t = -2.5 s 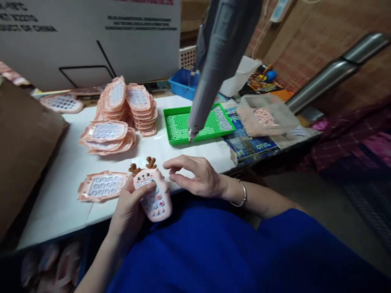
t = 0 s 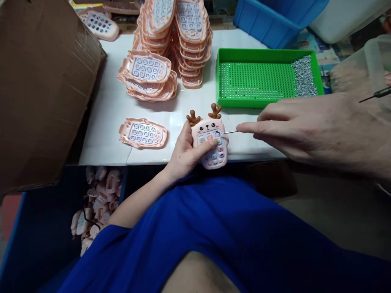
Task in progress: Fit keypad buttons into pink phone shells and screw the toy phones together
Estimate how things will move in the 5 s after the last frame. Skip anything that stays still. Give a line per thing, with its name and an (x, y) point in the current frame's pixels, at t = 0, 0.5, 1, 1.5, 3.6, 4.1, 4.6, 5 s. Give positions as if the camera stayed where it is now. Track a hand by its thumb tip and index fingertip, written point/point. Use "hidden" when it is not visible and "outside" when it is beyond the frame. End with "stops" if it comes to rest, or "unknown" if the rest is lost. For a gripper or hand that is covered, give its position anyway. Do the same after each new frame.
pink reindeer toy phone: (210, 143) (212, 146) (210, 145) (211, 143) (214, 151) (211, 145) stops
left hand: (222, 140)/(208, 123) (225, 145)/(210, 127) (223, 142)/(207, 126) (218, 141)/(205, 127) (225, 151)/(212, 132) (219, 141)/(202, 129) (216, 138)/(200, 125) (219, 140)/(203, 125)
right hand: (247, 144)/(240, 135) (256, 86)/(262, 101) unknown

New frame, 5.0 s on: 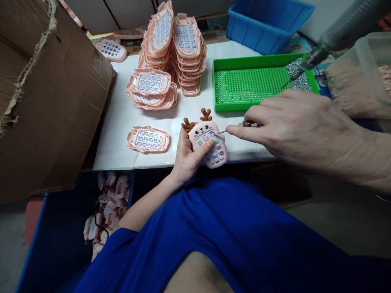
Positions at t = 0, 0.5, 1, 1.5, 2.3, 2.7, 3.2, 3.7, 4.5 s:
pink reindeer toy phone: (208, 144) (209, 146) (209, 147) (211, 148) (210, 146) (209, 147) (209, 148) (202, 141) (201, 148)
small clear-handled screwdriver: (243, 125) (235, 128) (241, 127) (245, 126) (245, 136) (242, 138) (242, 141) (232, 124) (239, 125)
left hand: (215, 141)/(201, 128) (219, 141)/(203, 128) (221, 140)/(205, 129) (220, 139)/(207, 129) (213, 139)/(203, 127) (213, 141)/(203, 128) (213, 142)/(203, 130) (187, 121)/(194, 121) (195, 123)/(216, 120)
right hand: (247, 125)/(237, 131) (230, 128)/(242, 143) (225, 147)/(217, 145) (243, 126)/(238, 134) (246, 140)/(232, 136) (242, 141)/(227, 137) (245, 145)/(230, 141) (236, 130)/(223, 126) unknown

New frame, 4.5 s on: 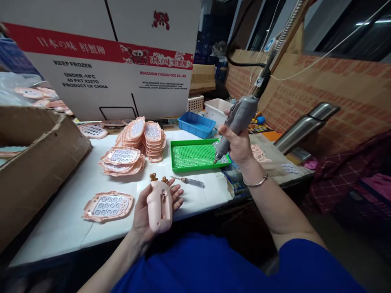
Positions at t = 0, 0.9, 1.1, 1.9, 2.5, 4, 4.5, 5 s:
pink reindeer toy phone: (159, 206) (169, 201) (170, 203) (169, 202) (166, 201) (163, 215) (162, 228) (151, 215)
gray electric screwdriver: (239, 122) (187, 151) (166, 163) (162, 165) (176, 156) hidden hidden (187, 166)
left hand: (155, 185)/(172, 180) (164, 194)/(173, 177) (171, 199)/(175, 176) (171, 196)/(172, 180) (167, 196)/(168, 182) (165, 206)/(160, 181) (166, 219)/(165, 196) (139, 181)/(166, 179)

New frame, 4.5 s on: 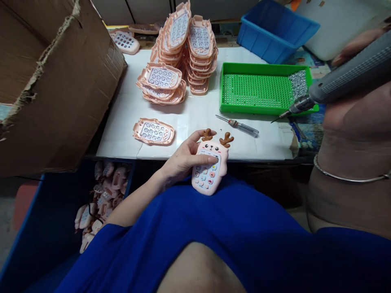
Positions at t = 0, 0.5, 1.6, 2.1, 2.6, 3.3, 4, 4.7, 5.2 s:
pink reindeer toy phone: (210, 167) (196, 151) (203, 153) (199, 157) (206, 130) (208, 135) (203, 125) (211, 133) (205, 125)
left hand: (218, 160)/(214, 136) (184, 112)/(218, 116) (203, 121)/(221, 117) (193, 136)/(210, 131) (194, 106)/(209, 102) (201, 115)/(209, 112) (193, 103)/(198, 102) (205, 118)/(218, 112) (203, 112)/(206, 108)

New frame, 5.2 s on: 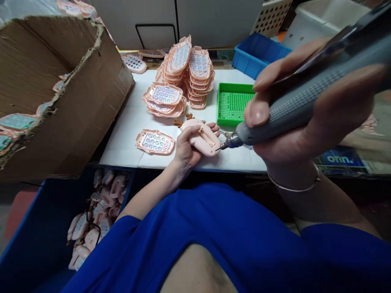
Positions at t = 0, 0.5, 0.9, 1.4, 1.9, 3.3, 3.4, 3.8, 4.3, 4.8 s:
small clear-handled screwdriver: (230, 136) (230, 136) (230, 136) (230, 136) (230, 136) (230, 136) (230, 136) (230, 136) (234, 137) (223, 144)
gray electric screwdriver: (318, 94) (306, 103) (321, 75) (330, 76) (350, 125) stops
left hand: (200, 126)/(203, 122) (198, 122)/(198, 121) (199, 127)/(205, 125) (198, 122)/(199, 123) (187, 114)/(189, 121) (203, 149)/(197, 127) (203, 149)/(197, 128) (201, 138)/(202, 135) (196, 139)/(196, 130) (201, 138)/(188, 127)

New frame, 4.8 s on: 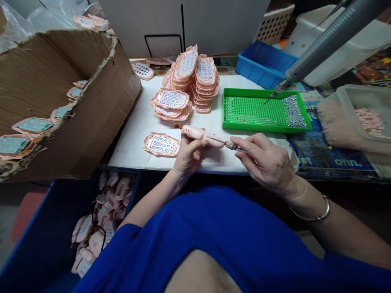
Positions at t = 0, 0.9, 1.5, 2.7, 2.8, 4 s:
pink reindeer toy phone: (202, 136) (200, 135) (197, 134) (197, 131) (196, 132) (213, 145)
small clear-handled screwdriver: (233, 146) (226, 150) (230, 150) (238, 136) (244, 139) hidden
left hand: (208, 141)/(195, 130) (210, 141)/(188, 130) (212, 141)/(185, 129) (207, 132)/(185, 127) (205, 131)/(184, 126) (207, 151)/(201, 122)
right hand: (235, 152)/(226, 140) (231, 156)/(218, 150) (234, 156)/(221, 152) (239, 142)/(232, 134) (244, 143)/(239, 137) (215, 152)/(220, 153)

